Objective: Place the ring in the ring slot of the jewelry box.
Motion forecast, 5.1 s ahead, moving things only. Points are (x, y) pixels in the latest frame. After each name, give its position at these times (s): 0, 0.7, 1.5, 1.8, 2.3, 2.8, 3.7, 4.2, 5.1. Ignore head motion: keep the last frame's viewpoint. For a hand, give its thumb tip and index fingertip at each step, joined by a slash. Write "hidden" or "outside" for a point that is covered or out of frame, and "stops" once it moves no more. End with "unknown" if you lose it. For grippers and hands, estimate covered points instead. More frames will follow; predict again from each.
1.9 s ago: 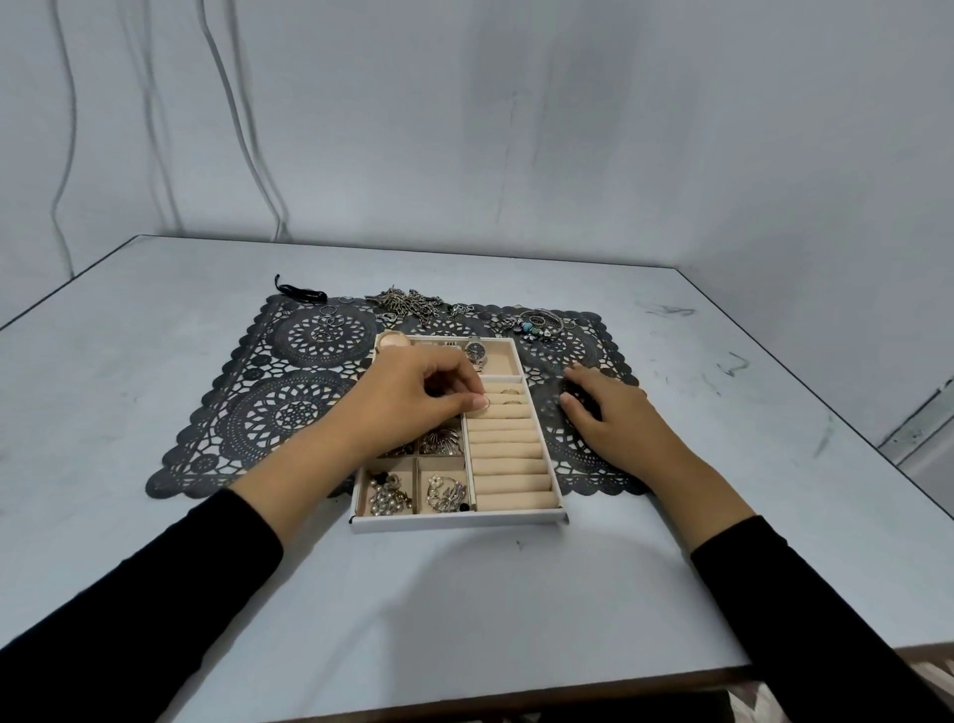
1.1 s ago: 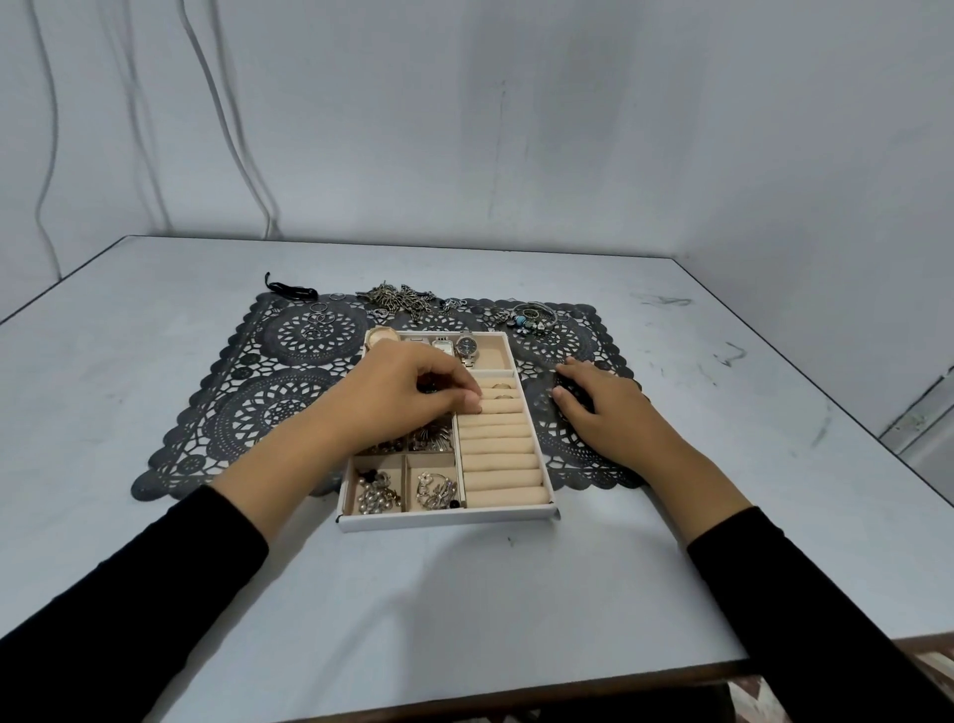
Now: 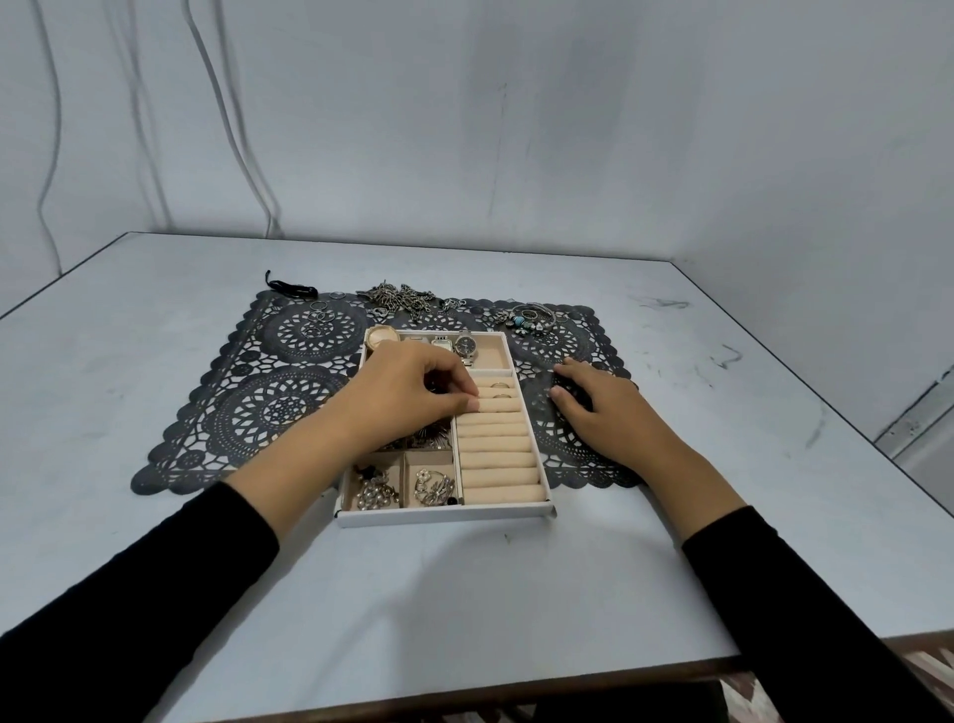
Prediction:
thin metal ring: hidden hidden (563, 316) (562, 313) (566, 312) (568, 316) (579, 305) (547, 306) (509, 403)
thin silver ring: hidden hidden hidden hidden (532, 301) (531, 301) (520, 275) (486, 300) (442, 351)
left hand: (480, 403)/(477, 396) (516, 296)/(520, 297) (532, 293)/(536, 295) (538, 297)/(544, 297) (534, 300)/(541, 297) (532, 300)/(535, 294) (522, 276)/(514, 272) (487, 299)/(478, 296) (438, 353)/(434, 340)
right hand: (554, 386)/(552, 362) (576, 336)/(575, 320) (571, 316)/(561, 313) (565, 312)/(561, 310) (567, 313)/(564, 307) (569, 315)/(567, 309) (580, 309)/(583, 304) (552, 310)/(556, 302) (521, 401)/(518, 393)

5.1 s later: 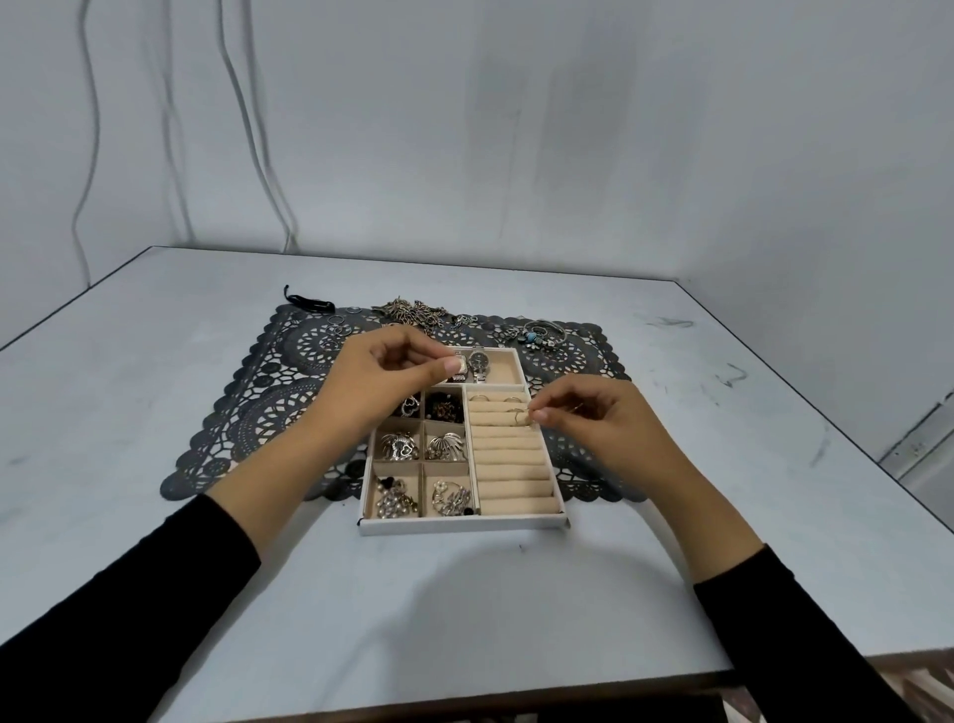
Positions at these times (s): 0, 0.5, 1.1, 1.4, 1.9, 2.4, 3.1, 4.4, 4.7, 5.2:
thin metal ring: (523, 417) (519, 432) stops
thin silver ring: (461, 367) (466, 371) (467, 372) (468, 373) (469, 375) (471, 381) (493, 416) (493, 434) stops
left hand: (458, 368)/(453, 356) (464, 377)/(459, 364) (466, 377)/(459, 365) (469, 379)/(462, 366) (468, 378)/(460, 368) (468, 384)/(463, 374) (494, 415)/(488, 406) (496, 427)/(497, 420) stops
right hand: (535, 415)/(532, 407) (531, 430)/(523, 428) (528, 432)/(519, 433) (526, 435)/(516, 432) (526, 433)/(517, 430) (560, 386)/(553, 374) (561, 406)/(563, 381) stops

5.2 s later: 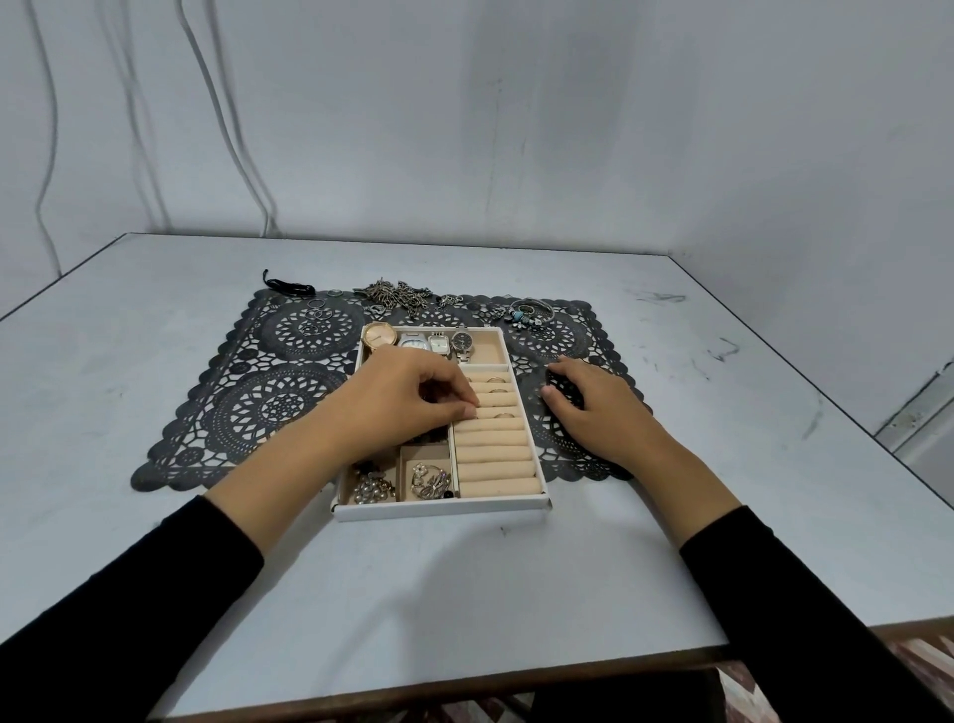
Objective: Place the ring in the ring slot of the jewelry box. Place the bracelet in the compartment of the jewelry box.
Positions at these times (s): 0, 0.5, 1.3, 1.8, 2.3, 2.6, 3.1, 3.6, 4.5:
silver bracelet with dangling charm: hidden hidden (446, 298) (446, 298) (451, 298) (449, 301) (443, 300) (443, 302) (438, 268)
left hand: (476, 411)/(477, 401) (452, 364)/(456, 357) (366, 304)/(372, 294) (432, 301)/(441, 292) (442, 301)/(445, 297) (439, 303)/(443, 298) (435, 289)/(441, 285) (434, 297)/(439, 299) (427, 259)/(434, 256)
right hand: (546, 383)/(547, 358) (549, 374)/(550, 356) (535, 308)/(530, 305) (525, 307)/(516, 305) (525, 304)/(523, 305) (526, 304)/(525, 309) (525, 304)/(525, 308) (526, 303)/(526, 309) (534, 291)/(531, 292)

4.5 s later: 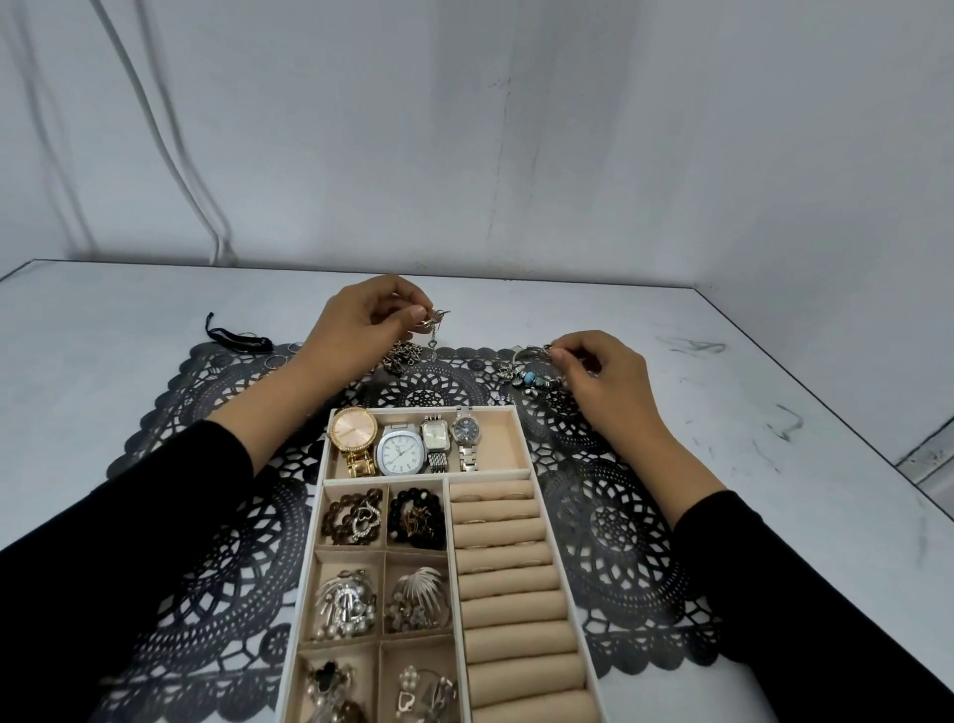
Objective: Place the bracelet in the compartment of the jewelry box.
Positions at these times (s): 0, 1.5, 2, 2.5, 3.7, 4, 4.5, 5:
small round silver bracelet: (547, 352) (463, 491) (412, 605) (406, 681) stops
silver bracelet with dangling charm: (434, 322) (271, 421) (274, 421) (281, 430) (338, 486) (348, 552) (334, 633) (357, 667)
left hand: (419, 310)/(428, 308) (233, 416)/(240, 410) (238, 422)/(240, 417) (248, 428)/(253, 424) (303, 500)/(314, 487) (315, 573)/(327, 556) (292, 670)/(313, 647) (328, 694)/(346, 684)
right hand: (555, 351)/(552, 352) (487, 517)/(474, 500) (428, 613)/(417, 603) (431, 677)/(414, 676) (590, 511)/(578, 475) stops

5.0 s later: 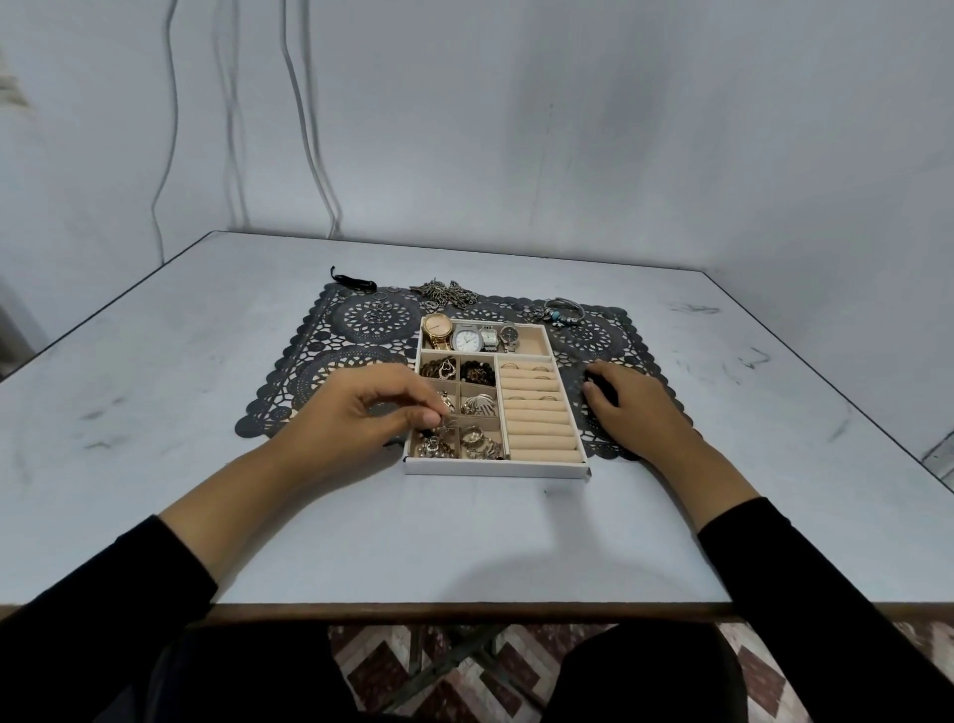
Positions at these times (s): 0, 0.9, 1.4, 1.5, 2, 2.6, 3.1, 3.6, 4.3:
silver bracelet with dangling charm: (446, 425) (434, 443) stops
left hand: (436, 417)/(445, 413) (396, 360)/(407, 341) (385, 328)/(379, 301) (386, 323)/(381, 296) (387, 306)/(387, 287) (377, 294)/(382, 293) stops
right hand: (588, 383)/(584, 367) (588, 375)/(587, 356) (572, 313)/(574, 297) (552, 292)/(552, 278) (429, 276)/(421, 265) (399, 291)/(393, 288) stops

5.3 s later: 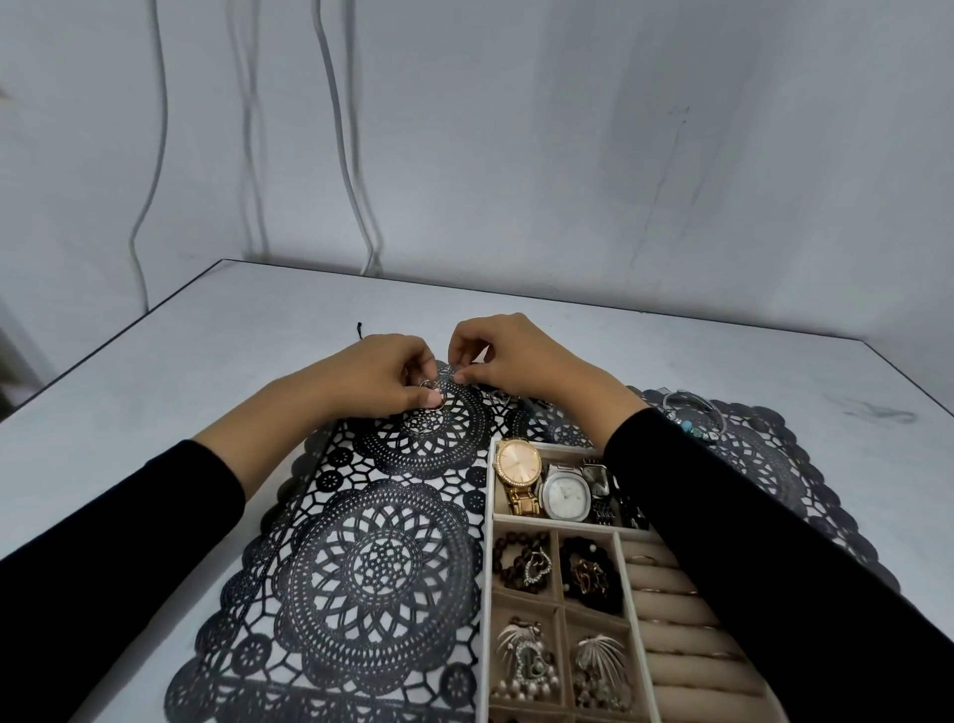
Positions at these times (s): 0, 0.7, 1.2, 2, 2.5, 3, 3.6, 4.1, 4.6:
thin dark metal ring: (453, 373) (473, 370) (575, 402) (778, 683) (757, 707) (746, 714) (742, 705) (751, 707) (751, 707)
thin silver ring: (438, 395) (433, 381) (509, 411) (668, 645) (666, 642) (667, 648) (666, 655) (673, 670) (715, 692)
left hand: (441, 397)/(433, 381) (440, 386)/(431, 374) (513, 413)/(508, 392) (677, 654)/(646, 612) (668, 639)/(640, 610) (676, 655)/(633, 605) (674, 658)/(637, 620) (684, 676)/(650, 629) (724, 683)/(701, 659)
right hand: (457, 379)/(455, 364) (485, 376)/(481, 367) (587, 414)/(582, 395) (805, 689)/(796, 651) (778, 704)/(768, 692) (767, 707)/(749, 698) (757, 691)/(739, 698) (812, 624)/(791, 580) (784, 613)/(763, 554)

